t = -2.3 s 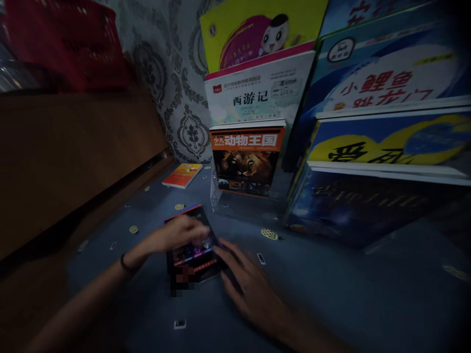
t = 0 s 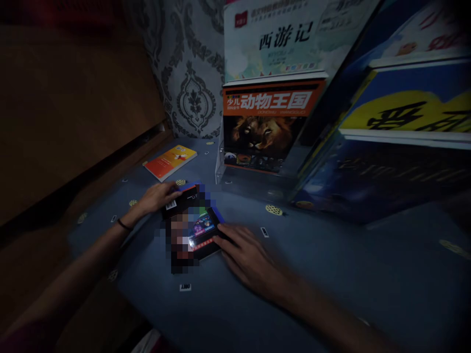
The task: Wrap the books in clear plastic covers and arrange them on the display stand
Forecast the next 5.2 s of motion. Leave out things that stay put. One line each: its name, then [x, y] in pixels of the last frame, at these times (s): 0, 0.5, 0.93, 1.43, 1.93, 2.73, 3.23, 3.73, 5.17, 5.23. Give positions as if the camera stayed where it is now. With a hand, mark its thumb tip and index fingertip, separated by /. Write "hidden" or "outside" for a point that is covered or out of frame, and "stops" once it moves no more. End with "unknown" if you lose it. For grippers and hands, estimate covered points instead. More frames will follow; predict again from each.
black book with red title band (名胜典故): [192, 225] [188, 230] [192, 235] [193, 239] [193, 241] [210, 301] [212, 312] [214, 322] [220, 283] [221, 283]
thin blue booklet: [213, 209] [191, 191] [181, 184] [189, 185] [188, 186] [191, 193] [190, 185] [189, 174] stops
left hand: [181, 193]/[178, 191] [182, 189]/[174, 193] [171, 171]/[173, 173] [181, 176]/[182, 175] [189, 201]/[180, 207] [185, 222]/[202, 205] [175, 210]/[191, 207] [185, 213]/[194, 202] [202, 225]/[214, 212] [204, 227]/[216, 212]
right hand: [225, 250]/[211, 239] [228, 255]/[210, 244] [233, 266]/[213, 251] [237, 283]/[216, 264] [227, 280]/[215, 267] [243, 307]/[217, 290] unknown

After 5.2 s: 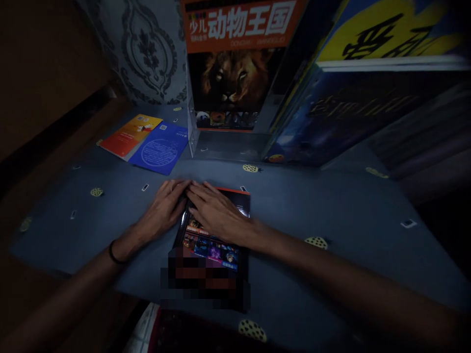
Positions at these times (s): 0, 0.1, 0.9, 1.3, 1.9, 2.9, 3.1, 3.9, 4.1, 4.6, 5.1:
black book with red title band (名胜典故): [212, 245] [212, 245] [216, 236] [225, 236] [221, 232] [226, 242] [216, 232] [207, 224] [208, 222] [221, 220] [233, 227]
left hand: [185, 198]/[195, 182] [187, 199]/[197, 182] [189, 203]/[202, 193] [188, 207]/[200, 193] [177, 199]/[194, 182] [201, 226]/[202, 204] [201, 234]/[204, 208] [208, 199]/[219, 188] [208, 196]/[219, 187] [259, 235]/[257, 215] [268, 232]/[256, 220]
right hand: [189, 209]/[184, 191] [194, 209]/[187, 191] [255, 224]/[243, 202] [272, 285]/[249, 257] [196, 230]/[189, 207] [284, 323]/[261, 291] [264, 340]/[243, 307] [228, 199]/[214, 187] [241, 203]/[225, 191] [287, 238]/[267, 231] [296, 236]/[273, 233]

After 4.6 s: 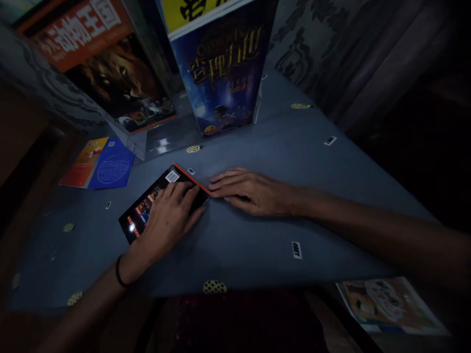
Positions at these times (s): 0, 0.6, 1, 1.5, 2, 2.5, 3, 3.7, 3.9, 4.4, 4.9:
black book with red title band (名胜典故): [162, 206] [167, 207] [167, 208] [166, 208] [166, 207] [166, 208] [164, 212] [162, 215] [160, 211] [156, 205] [156, 206]
left hand: [203, 205]/[199, 189] [200, 199]/[197, 194] [201, 200]/[198, 197] [199, 201]/[199, 198] [197, 202]/[198, 198] [199, 205]/[200, 195] [172, 196]/[176, 188] [143, 205]/[146, 195] [140, 205]/[141, 199] [177, 249]/[167, 221] [175, 241]/[178, 222]
right hand: [223, 198]/[206, 199] [226, 193]/[208, 198] [223, 200]/[208, 200] [225, 196]/[212, 195] [225, 195]/[210, 194] [224, 194]/[206, 194] [232, 195]/[208, 198] [226, 194]/[203, 195] [217, 182]/[194, 181] [197, 165]/[181, 165] [193, 202]/[170, 207]

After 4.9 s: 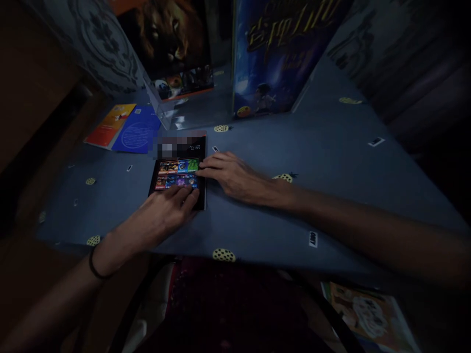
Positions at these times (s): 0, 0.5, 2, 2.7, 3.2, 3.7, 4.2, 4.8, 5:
black book with red title band (名胜典故): [180, 174] [180, 174] [179, 172] [178, 174] [175, 175] [173, 177] [174, 179] [190, 178] [191, 209]
left hand: [193, 208]/[198, 192] [190, 204]/[196, 193] [181, 200]/[195, 201] [180, 201]/[195, 201] [186, 205]/[192, 204] [149, 174]/[157, 169] [155, 171]/[155, 175] [131, 178]/[150, 167] [159, 180]/[173, 176]
right hand: [216, 177]/[192, 177] [206, 199]/[191, 192] [212, 201]/[195, 195] [212, 201]/[196, 198] [209, 214]/[202, 210] [207, 212]/[195, 208] [204, 209]/[194, 203] [235, 125]/[193, 166] [203, 161]/[202, 160]

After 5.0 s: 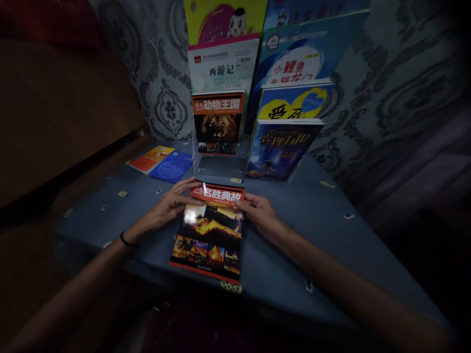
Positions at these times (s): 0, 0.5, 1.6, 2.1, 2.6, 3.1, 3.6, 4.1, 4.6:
black book with red title band (名胜典故): [211, 231] [212, 231] [212, 227] [214, 228] [214, 225] [211, 212] [213, 209] [216, 130] [216, 129]
left hand: [192, 203]/[203, 202] [191, 209]/[201, 204] [217, 265]/[240, 266] [197, 228]/[200, 212] [197, 205]/[195, 196] [195, 194]/[199, 189] [196, 193]/[200, 189] [195, 130]/[197, 125] [195, 131]/[198, 128]
right hand: [231, 197]/[225, 197] [200, 228]/[190, 211] [233, 215]/[225, 203] [221, 279]/[215, 242] [234, 243]/[233, 219] [228, 210]/[231, 190] [231, 202]/[226, 201] [237, 134]/[232, 125] [234, 134]/[230, 124]

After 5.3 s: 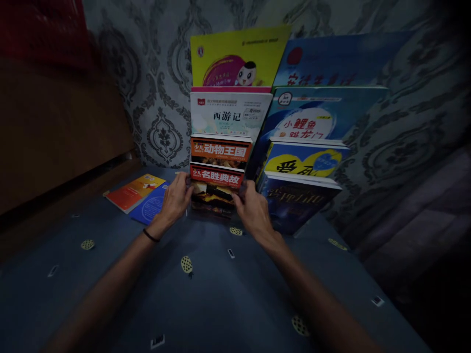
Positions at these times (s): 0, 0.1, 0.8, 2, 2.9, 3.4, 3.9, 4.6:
left hand: [190, 187]/[193, 180] [190, 187]/[193, 181] [187, 187]/[191, 181] [189, 189]/[190, 164] [188, 188]/[190, 166] [187, 188]/[191, 166] [189, 190]/[191, 164] [196, 151]/[193, 133]
right hand: [234, 194]/[236, 188] [234, 195]/[237, 191] [233, 198]/[233, 199] [233, 198]/[233, 183] [231, 199]/[232, 185] [229, 198]/[232, 183] [227, 198]/[229, 186] [224, 197]/[227, 183]

